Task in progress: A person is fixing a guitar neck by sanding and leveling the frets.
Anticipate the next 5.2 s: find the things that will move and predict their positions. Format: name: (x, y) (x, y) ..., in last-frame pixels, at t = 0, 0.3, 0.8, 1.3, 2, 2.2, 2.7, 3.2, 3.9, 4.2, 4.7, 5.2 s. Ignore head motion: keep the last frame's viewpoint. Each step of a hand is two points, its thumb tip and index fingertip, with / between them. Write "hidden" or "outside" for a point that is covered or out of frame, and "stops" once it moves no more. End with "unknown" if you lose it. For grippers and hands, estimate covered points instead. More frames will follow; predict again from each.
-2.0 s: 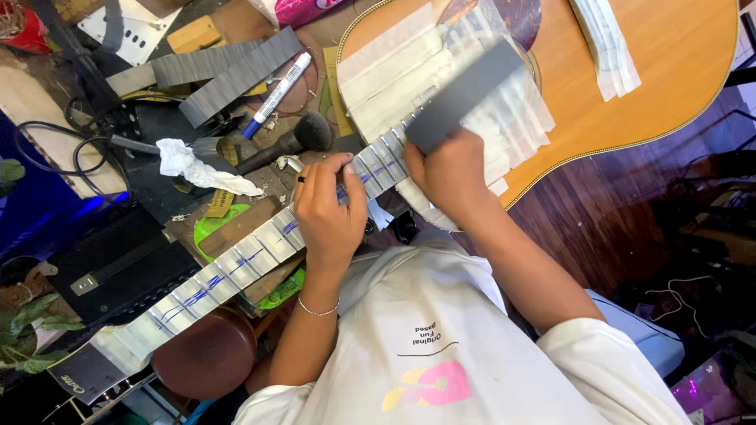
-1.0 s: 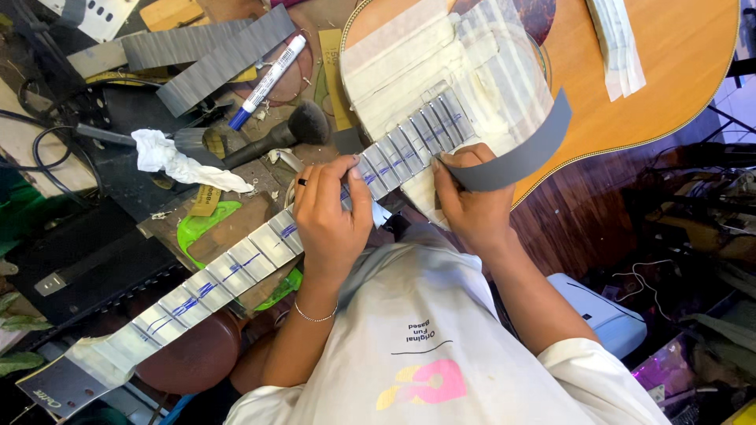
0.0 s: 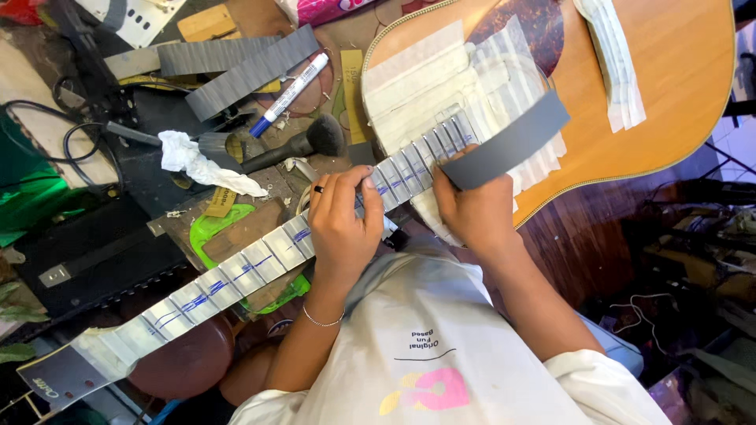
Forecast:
gray sandpaper strip with yellow backing: (512, 145) (507, 133) (526, 190) (497, 116) (486, 89) (513, 150) (507, 141) (521, 195) (492, 109) (512, 193) (517, 187) (484, 127)
right hand: (432, 161)/(446, 169) (432, 160)/(446, 172) (450, 187)/(457, 193) (439, 164)/(447, 171) (433, 149)/(445, 159) (433, 157)/(449, 164) (434, 164)/(455, 183) (447, 187)/(457, 195) (423, 149)/(438, 153) (443, 184)/(450, 190) (438, 181)/(446, 180) (427, 156)/(443, 178)

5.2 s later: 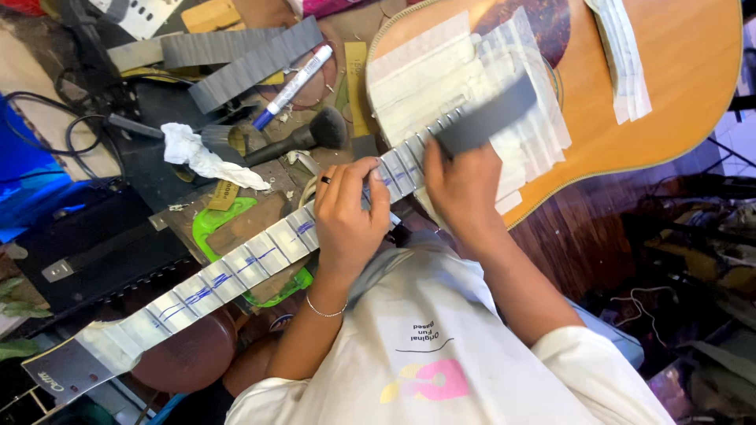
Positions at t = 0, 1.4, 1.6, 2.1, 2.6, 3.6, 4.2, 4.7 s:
gray sandpaper strip with yellow backing: (488, 117) (526, 169) (490, 92) (524, 146) (552, 179) (586, 256) (601, 286) (583, 334)
left hand: (372, 171)/(379, 165) (373, 169)/(380, 164) (376, 171)/(384, 167) (375, 169)/(382, 166) (374, 178)/(382, 171) (517, 263)/(507, 250) (542, 290)/(522, 274) (522, 307)/(507, 294)
right hand: (430, 147)/(447, 170) (443, 166)/(453, 167) (436, 147)/(451, 152) (438, 161)/(456, 178) (493, 202)/(501, 205) (534, 288)/(535, 261) (544, 305)/(549, 286) (517, 304)/(524, 305)

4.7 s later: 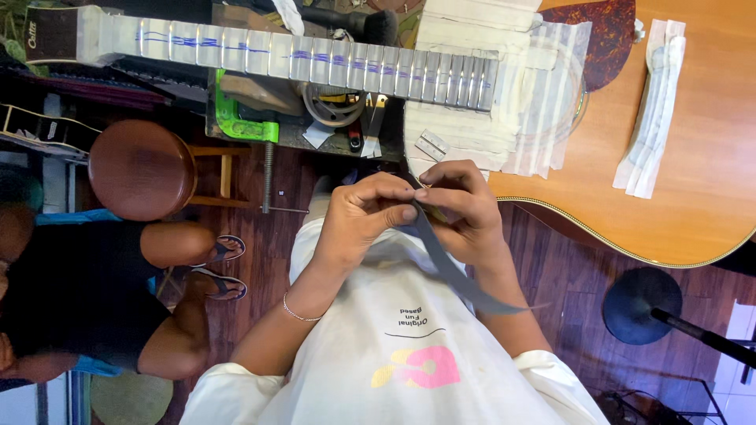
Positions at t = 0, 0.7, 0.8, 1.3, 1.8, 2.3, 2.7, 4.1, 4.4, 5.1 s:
gray sandpaper strip with yellow backing: (451, 272) (528, 161) (533, 166) (496, 163) (453, 157) (435, 153) (404, 115) (394, 94) (398, 71) (396, 55)
left hand: (417, 208)/(414, 193) (410, 168)/(416, 165) (399, 150)/(413, 142) (411, 111)/(419, 91) (396, 121)/(403, 89) (362, 55)/(361, 9) (367, 12)/outside (359, 6)/outside (360, 6)/outside (352, 8)/(361, 0)
right hand: (416, 207)/(418, 193) (432, 158)/(428, 155) (432, 142)/(430, 145) (425, 109)/(423, 112) (408, 106)/(411, 106) (428, 90)/(437, 88) (434, 74)/(440, 73) (431, 68)/(432, 64) (436, 57)/(438, 52) (435, 61)/(434, 50)

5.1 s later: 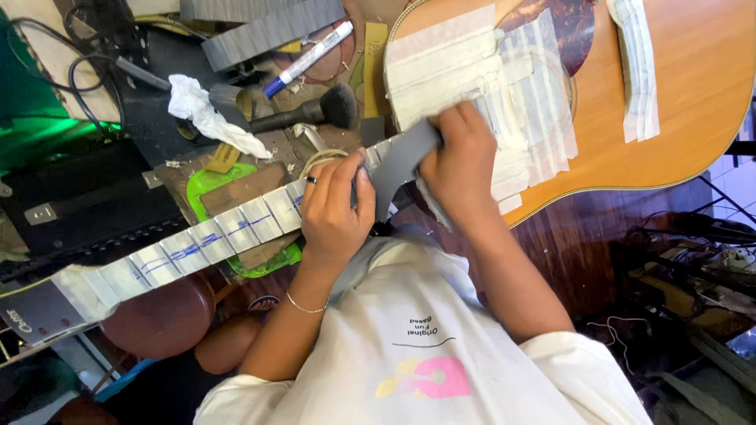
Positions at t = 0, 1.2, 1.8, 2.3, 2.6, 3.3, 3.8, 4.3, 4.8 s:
gray sandpaper strip with yellow backing: (399, 158) (408, 157) (420, 186) (430, 208) (414, 176) (411, 164) (407, 156) (423, 187) (450, 218)
right hand: (440, 145)/(437, 139) (432, 131)/(442, 135) (440, 150)/(447, 150) (445, 163)/(450, 162) (445, 150)/(449, 145) (440, 138)/(447, 142) (447, 139)/(448, 138) (450, 155)/(453, 154) (449, 176)/(455, 173)

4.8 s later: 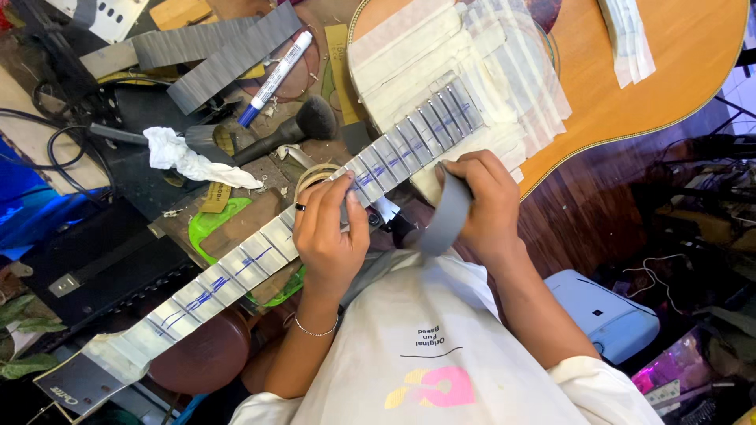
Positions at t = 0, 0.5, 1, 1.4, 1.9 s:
gray sandpaper strip with yellow backing: (446, 217) (433, 218) (422, 215) stops
right hand: (436, 175)/(442, 170) (429, 157)/(432, 157) (418, 142)/(425, 148) (418, 150)/(428, 152) (423, 156)/(427, 154)

